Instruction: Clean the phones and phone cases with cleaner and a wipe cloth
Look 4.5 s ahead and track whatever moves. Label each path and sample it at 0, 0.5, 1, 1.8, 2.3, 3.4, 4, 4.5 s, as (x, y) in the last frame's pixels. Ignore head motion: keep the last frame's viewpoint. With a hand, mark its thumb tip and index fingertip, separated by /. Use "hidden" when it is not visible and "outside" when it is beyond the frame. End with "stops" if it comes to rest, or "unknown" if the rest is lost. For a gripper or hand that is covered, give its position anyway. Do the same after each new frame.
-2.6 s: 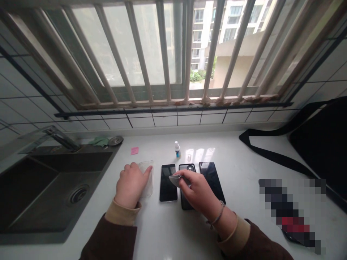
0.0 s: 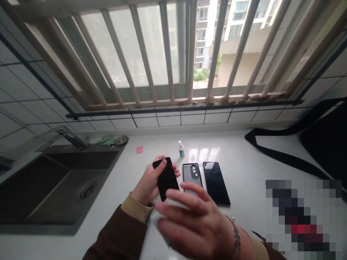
pink-backed phone: (166, 180) (168, 183) (167, 182) (166, 185) (163, 177) (173, 192) (168, 174) (173, 187)
gray wipe cloth: hidden hidden hidden (166, 186) (162, 194) (175, 170) (164, 194) (178, 168)
left hand: (168, 161)/(167, 159) (167, 159)/(170, 161) (154, 155)/(169, 162) (157, 158)/(173, 166) (150, 159)/(169, 162) (178, 170)/(186, 170) (165, 160)/(179, 166) (174, 165)/(186, 166)

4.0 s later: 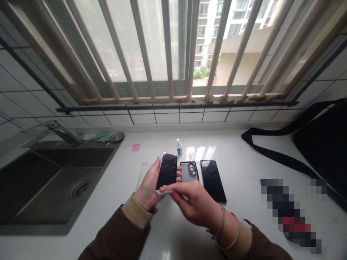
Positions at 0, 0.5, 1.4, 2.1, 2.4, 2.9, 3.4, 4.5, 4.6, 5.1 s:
pink-backed phone: (167, 173) (172, 185) (167, 174) (163, 171) (161, 168) (172, 181) (159, 168) (174, 189) (173, 190) (172, 183)
gray wipe cloth: (163, 192) (176, 166) (187, 172) (166, 183) (178, 199) (187, 164) (171, 179) (187, 165) (183, 163) (184, 163)
left hand: (164, 158)/(178, 164) (173, 163)/(184, 164) (164, 159)/(176, 162) (158, 157)/(172, 159) (155, 156)/(168, 156) (171, 163)/(182, 166) (151, 157)/(164, 155) (177, 167)/(190, 179) (177, 168)/(190, 183) (171, 162)/(185, 173)
right hand: (172, 192)/(161, 191) (183, 173)/(173, 165) (192, 164)/(183, 163) (174, 191)/(163, 189) (180, 186)/(170, 188) (189, 165)/(184, 157) (175, 183)/(166, 176) (190, 165)/(183, 163) (187, 168)/(180, 162) (187, 167)/(180, 160)

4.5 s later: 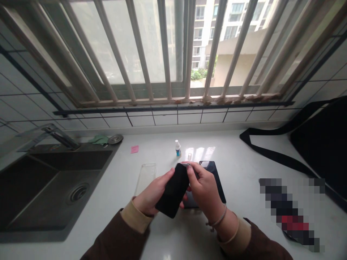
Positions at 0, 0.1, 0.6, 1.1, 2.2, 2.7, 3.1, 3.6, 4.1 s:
pink-backed phone: (173, 191) (173, 192) (171, 185) (172, 197) (158, 169) (156, 167) (154, 166) (163, 164) (157, 167)
gray wipe cloth: (186, 166) (182, 165) (183, 164) (177, 167) (164, 182) (165, 175) (178, 170) (172, 180) (180, 183)
left hand: (175, 168)/(189, 180) (176, 170)/(189, 184) (170, 164)/(184, 175) (174, 168)/(190, 177) (153, 157)/(157, 156) (148, 159)/(158, 159) (143, 157)/(151, 155) (151, 156)/(157, 157) (148, 164)/(156, 151)
right hand: (189, 167)/(182, 165) (186, 170)/(178, 164) (186, 168)/(179, 161) (183, 173)/(173, 169) (172, 193)/(161, 196) (176, 188)/(162, 180) (184, 175)/(173, 170) (177, 182)/(167, 181) (181, 172)/(174, 171)

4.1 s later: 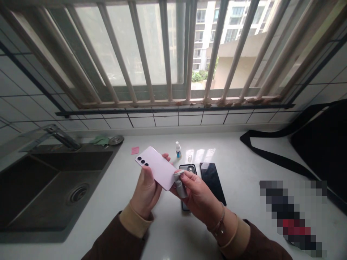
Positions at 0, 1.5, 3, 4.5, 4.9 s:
pink-backed phone: (157, 168) (166, 183) (174, 199) (154, 175) (136, 179)
gray wipe cloth: (180, 185) (186, 172) (174, 171) (158, 205) (175, 183)
left hand: (148, 165)/(156, 152) (161, 162)/(179, 166) (169, 166)/(185, 169) (150, 158)/(165, 160) (140, 157)/(143, 164)
right hand: (181, 173)/(174, 173) (191, 161)/(186, 167) (181, 181)/(169, 175) (166, 211)/(151, 212) (183, 185)/(173, 177)

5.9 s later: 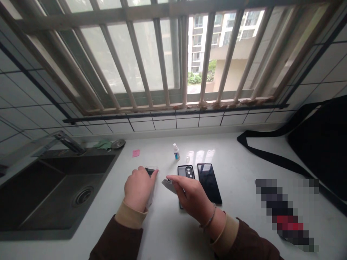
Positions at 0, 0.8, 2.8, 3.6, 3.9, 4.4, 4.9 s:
pink-backed phone: (149, 178) (148, 184) (145, 186) stops
gray wipe cloth: (169, 185) (169, 186) (183, 172) (182, 169) (184, 170) (179, 166) (182, 170)
left hand: (155, 171)/(144, 174) (155, 196)/(148, 172) (173, 174)/(175, 174) (185, 175)/(184, 167) (182, 173)/(185, 169) (180, 167)/(190, 164) (180, 166)/(191, 163)
right hand: (174, 184)/(166, 179) (173, 184)/(165, 180) (190, 169)/(184, 165) (186, 165)/(183, 165) (190, 164)/(186, 163) (185, 171)/(178, 163) (186, 169)/(180, 163)

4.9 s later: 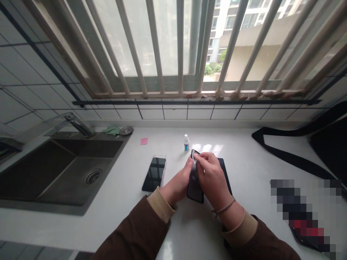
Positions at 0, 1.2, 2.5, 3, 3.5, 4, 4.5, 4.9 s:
gray wipe cloth: (194, 162) (177, 177) (193, 155) (182, 171) (194, 156) (194, 158) (188, 161) (183, 175)
black-rimmed phone case: (195, 178) (180, 164) (192, 174) (176, 161) (183, 167) (191, 174) (184, 167) (175, 161)
left hand: (193, 157)/(204, 155) (173, 150)/(190, 155) (190, 160)/(196, 154) (169, 148)/(183, 152) unknown
right hand: (199, 161)/(192, 155) (185, 179)/(174, 184) (199, 161)/(191, 152) (189, 172)/(179, 169) (201, 161)/(194, 153) (199, 164)/(191, 156) (195, 167)/(185, 163) (187, 177)/(182, 178)

